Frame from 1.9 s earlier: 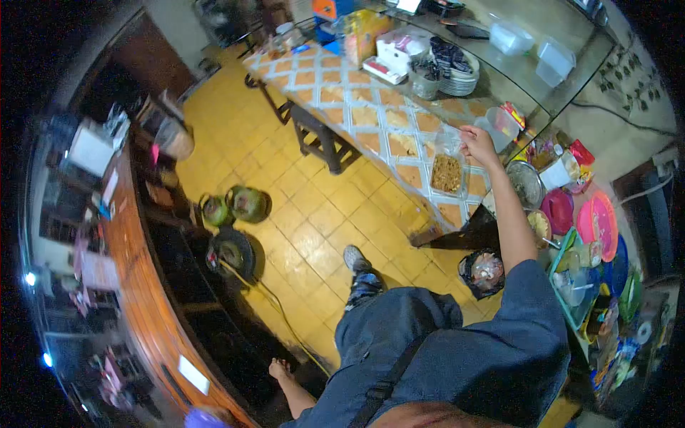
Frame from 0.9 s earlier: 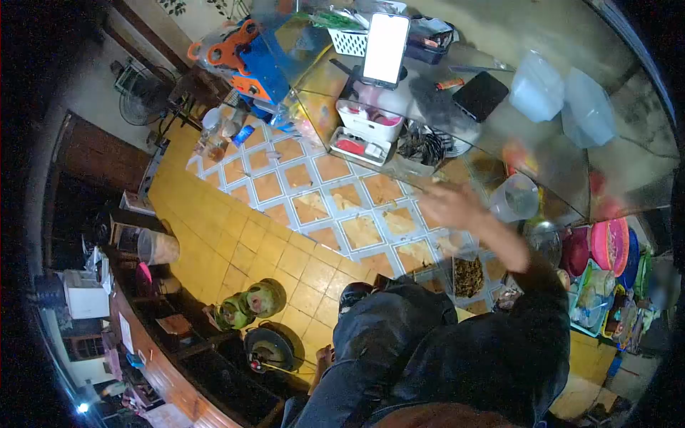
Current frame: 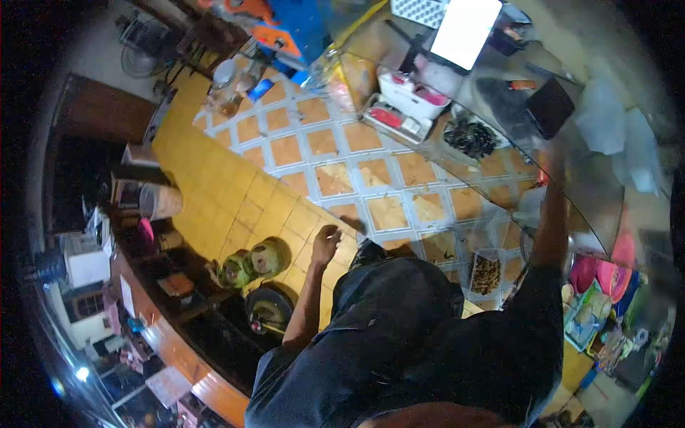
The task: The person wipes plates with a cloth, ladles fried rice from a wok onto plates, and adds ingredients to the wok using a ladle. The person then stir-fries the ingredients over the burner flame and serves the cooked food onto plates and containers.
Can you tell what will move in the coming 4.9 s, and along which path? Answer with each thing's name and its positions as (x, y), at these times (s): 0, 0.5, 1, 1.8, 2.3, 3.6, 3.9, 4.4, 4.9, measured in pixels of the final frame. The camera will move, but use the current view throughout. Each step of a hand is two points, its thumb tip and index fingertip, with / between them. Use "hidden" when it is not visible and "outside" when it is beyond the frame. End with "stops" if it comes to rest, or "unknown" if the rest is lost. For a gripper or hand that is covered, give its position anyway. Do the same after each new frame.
white round plate: hidden (500, 214) (435, 226) (380, 196) (378, 188) stops
white round plate: hidden hidden hidden hidden hidden (484, 190) (423, 218) (359, 224) (286, 160)
dark striped cloth: (503, 105) (480, 227) (449, 239) (457, 224) (485, 249) (480, 219) (457, 218) (407, 240) (515, 194)
left hand: (340, 228)/(337, 226) (461, 217)/(455, 204) (407, 210)/(411, 202) (343, 199)/(351, 198) (391, 174)/(387, 165) (469, 182)/(461, 170) (397, 198)/(402, 189) (325, 210)/(332, 202) (277, 179)/(282, 176)
right hand: (547, 141)/(551, 140) (504, 250)/(524, 238) (447, 235)/(462, 221) (446, 228)/(457, 212) (487, 245)/(500, 237) (480, 233)/(498, 214) (448, 222)/(460, 210) (409, 256)/(406, 242) (535, 192)/(523, 189)

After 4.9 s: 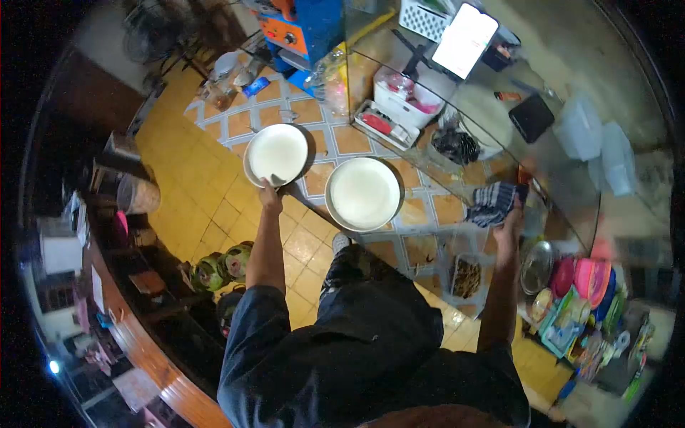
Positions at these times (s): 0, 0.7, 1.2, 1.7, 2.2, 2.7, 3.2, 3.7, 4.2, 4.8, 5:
white round plate: (276, 155) (331, 412) stops
dark striped cloth: (495, 203) hidden hidden hidden hidden hidden hidden hidden (514, 380) stops
left hand: (265, 174)/(270, 171) (347, 354)/(351, 354) outside outside outside outside outside outside outside outside outside
right hand: (516, 197)/(504, 195) (327, 295)/(318, 280) outside outside outside outside outside outside outside outside outside

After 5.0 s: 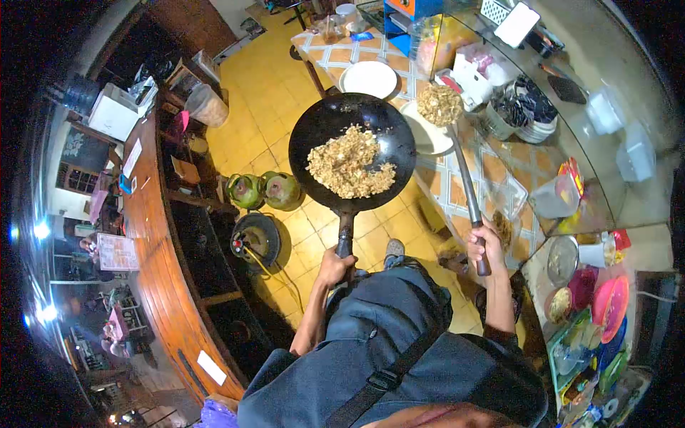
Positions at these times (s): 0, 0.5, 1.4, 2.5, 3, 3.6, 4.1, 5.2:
black wok: (352, 152) (338, 151) (333, 145) (332, 145) (330, 141) (341, 150) (319, 203) (307, 294)
long metal ladle: (459, 155) (470, 118) (462, 96) (459, 88) (463, 90) (464, 84) (458, 92) (446, 106)
left hand: (356, 255)/(349, 254) (356, 235)/(350, 238) (351, 222)/(347, 224) (348, 218)/(344, 222) (362, 213)/(360, 217) (397, 208)/(396, 212) (396, 270)/(397, 275) (407, 333)/(410, 336)
right hand: (474, 228)/(470, 209) (470, 182)/(472, 165) (473, 158)/(475, 143) (478, 149)/(480, 133) (480, 148)/(483, 136) (489, 145)/(487, 126) (485, 148)/(482, 128) (471, 174)/(468, 158)

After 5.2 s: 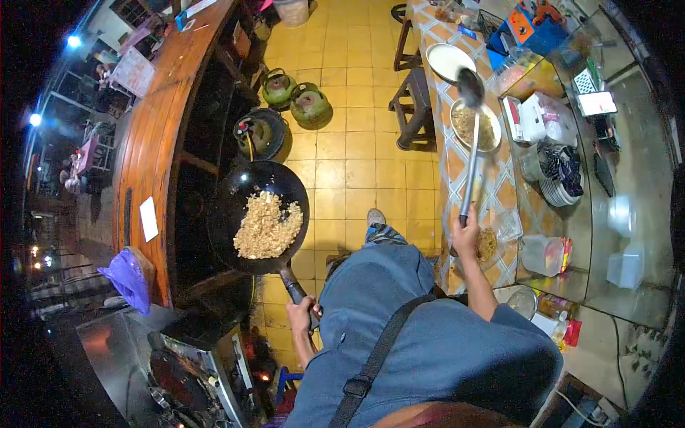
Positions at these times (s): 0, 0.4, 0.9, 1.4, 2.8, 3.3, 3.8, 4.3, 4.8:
black wok: (259, 217) (202, 302) (203, 321) (217, 301) (208, 287) (222, 156) stops
long metal ladle: (473, 148) (241, 230) (225, 263) (242, 263) (276, 151) (266, 159) (266, 190) (244, 175) (236, 156)
left hand: (311, 296)/(312, 300) (295, 340)/(290, 341) (302, 308)/(303, 313) (309, 295)/(308, 300) (256, 311)/(255, 318) (310, 195)/(313, 206) (301, 190)/(310, 192) (282, 178)/(291, 179) (285, 163)/(290, 165)
right hand: (456, 214)/(465, 199) (322, 253)/(307, 240) (272, 210)/(253, 214) (292, 226)/(281, 233) (336, 152)/(319, 160) (319, 152)/(302, 164) (327, 177)/(310, 186) (327, 160)/(327, 166) (335, 115)/(335, 117)

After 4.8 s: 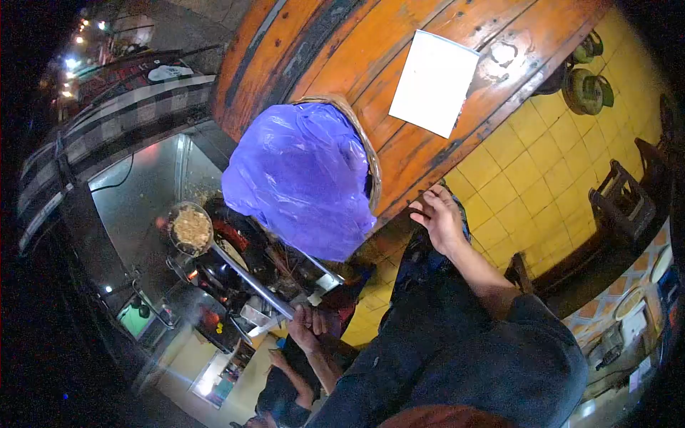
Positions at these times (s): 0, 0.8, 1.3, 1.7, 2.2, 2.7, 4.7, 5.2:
long metal ladle: (238, 271) outside (525, 405) (513, 412) outside outside hidden outside
left hand: (296, 305)/(301, 308) outside (488, 413)/(487, 412) (492, 419)/(495, 417) outside outside unknown
right hand: (430, 192)/(430, 186) (515, 394)/(517, 389) (500, 425)/(500, 426) (482, 427)/outside outside outside unknown

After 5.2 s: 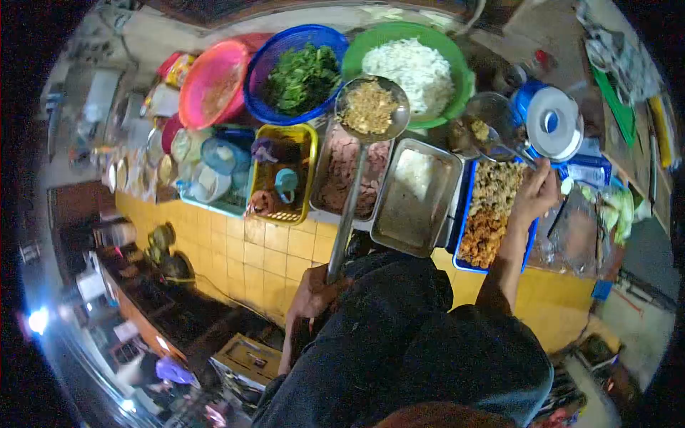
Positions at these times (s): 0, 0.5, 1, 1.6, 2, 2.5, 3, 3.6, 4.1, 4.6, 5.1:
long metal ladle: (355, 182) (382, 171) (389, 173) (400, 177) (400, 178) (402, 179) (400, 177) (403, 180) (407, 186) (417, 197) (420, 206)
metal spoon: (507, 148) (516, 160) (516, 159) (518, 156) (518, 154) (531, 143) (522, 150) (529, 164) (523, 151) (511, 150) (518, 148)
left hand: (350, 278)/(341, 282) (365, 272)/(353, 274) (366, 268)/(354, 272) (375, 272)/(363, 274) (375, 274)/(365, 277) (377, 277)/(364, 281) (376, 273)/(362, 277) (381, 278)/(367, 285) (383, 287)/(367, 293) (389, 297)/(373, 302) (386, 299)/(373, 305)
right hand: (547, 160)/(535, 157) (550, 165)/(537, 165) (550, 164)/(539, 163) (552, 164)/(539, 163) (556, 167)/(542, 165) (541, 151)/(541, 150) (543, 155)/(538, 153) (533, 168)/(535, 166) (567, 172)/(553, 165) (549, 171)/(540, 166) (562, 176)/(553, 165)

